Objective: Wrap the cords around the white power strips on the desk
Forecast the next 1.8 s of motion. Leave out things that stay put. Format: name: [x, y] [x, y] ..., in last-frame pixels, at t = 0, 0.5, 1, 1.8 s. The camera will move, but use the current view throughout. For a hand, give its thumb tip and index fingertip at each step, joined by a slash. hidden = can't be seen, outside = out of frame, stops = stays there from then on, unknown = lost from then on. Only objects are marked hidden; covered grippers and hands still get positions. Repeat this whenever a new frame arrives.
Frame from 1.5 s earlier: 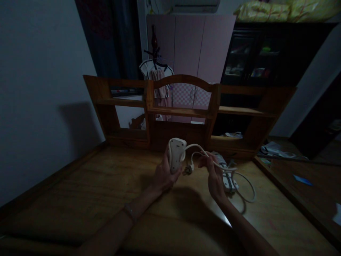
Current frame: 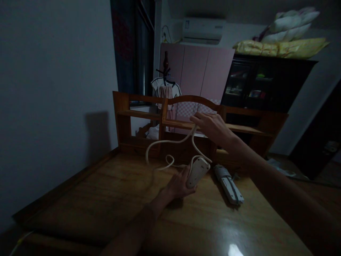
white power strip with cord: [197, 173] [191, 168] [174, 169] [165, 196]
left hand: [196, 188]/[191, 165] [190, 178]/[186, 161] [178, 165]/[171, 162] [168, 186]/[175, 196]
right hand: [200, 124]/[194, 122] [232, 99]/[223, 89] [211, 147]/[208, 144] [208, 143]/[205, 153]

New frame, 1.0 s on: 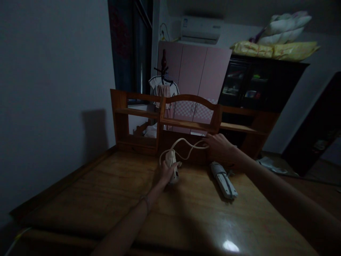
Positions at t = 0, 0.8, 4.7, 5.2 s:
white power strip with cord: [172, 166] [163, 191] [113, 224] [164, 229]
left hand: [176, 163]/[169, 159] [166, 182]/[173, 191] unknown
right hand: [208, 145]/[205, 142] [205, 141]/[201, 150] [197, 181]/[191, 176] [178, 217]/[179, 171]

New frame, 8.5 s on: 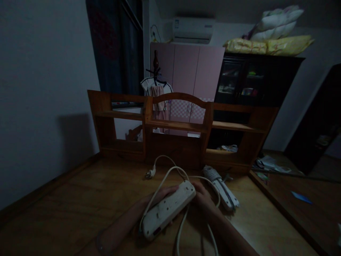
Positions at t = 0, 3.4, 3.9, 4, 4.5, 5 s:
white power strip with cord: [168, 209] [168, 198] [171, 206] [172, 207] [174, 203] [162, 178]
left hand: [176, 186]/[182, 199] [172, 180]/[178, 191] [176, 190]/[182, 198] unknown
right hand: [190, 189]/[188, 184] [201, 175]/[200, 181] [199, 176]/[198, 182] [199, 176]/[196, 182] [192, 183]/[193, 191] [180, 180]/[183, 184]

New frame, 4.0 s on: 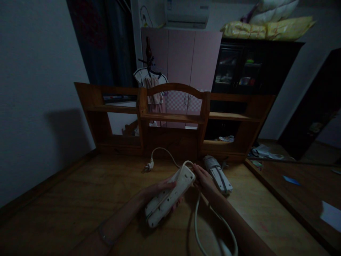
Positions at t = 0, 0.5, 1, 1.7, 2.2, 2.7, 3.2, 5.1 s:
white power strip with cord: [170, 196] [172, 192] [159, 170] [168, 141] [183, 160] [198, 185] [166, 137] [199, 174]
right hand: [196, 166]/[193, 172] [190, 173]/[191, 181] [178, 171]/[180, 175] [201, 126]/[196, 124] [215, 128]/[214, 128] [198, 136]/[194, 137] [187, 135]/[183, 136] [205, 135]/[224, 147]

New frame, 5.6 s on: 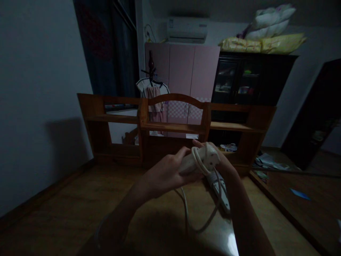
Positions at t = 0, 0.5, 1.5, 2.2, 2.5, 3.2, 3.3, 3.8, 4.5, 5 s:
white power strip with cord: [192, 163] [175, 147] [162, 138] [175, 158] [192, 178] [169, 143] [168, 143] [163, 146] [151, 138] [162, 142]
left hand: [203, 177]/[197, 158] [186, 147]/[178, 136] [170, 141]/[159, 129] [181, 169]/[175, 157] [200, 198]/[196, 178] [180, 141]/[170, 132] [179, 140]/[169, 132] [168, 134]/[168, 133] [161, 130]/[153, 124] [171, 138]/[159, 131]

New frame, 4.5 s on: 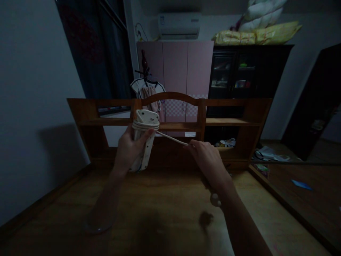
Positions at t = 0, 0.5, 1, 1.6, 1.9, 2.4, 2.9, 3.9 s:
white power strip with cord: [143, 139] [153, 143] [178, 157] [202, 193] [188, 160] [171, 151] [163, 149] [176, 150]
left hand: [151, 131]/[144, 125] [164, 138]/[152, 131] [186, 169]/[177, 158] [211, 218]/[207, 192] [200, 176]/[193, 153] [184, 155]/[177, 145] [173, 145]/[172, 143] [184, 152]/[184, 140]
right hand: [187, 146]/[190, 150] [186, 147]/[191, 151] [185, 159]/[188, 163] [198, 167]/[203, 165] [194, 152]/[192, 155] [183, 148]/[183, 156] [176, 149]/[177, 137] [192, 140]/[191, 124]

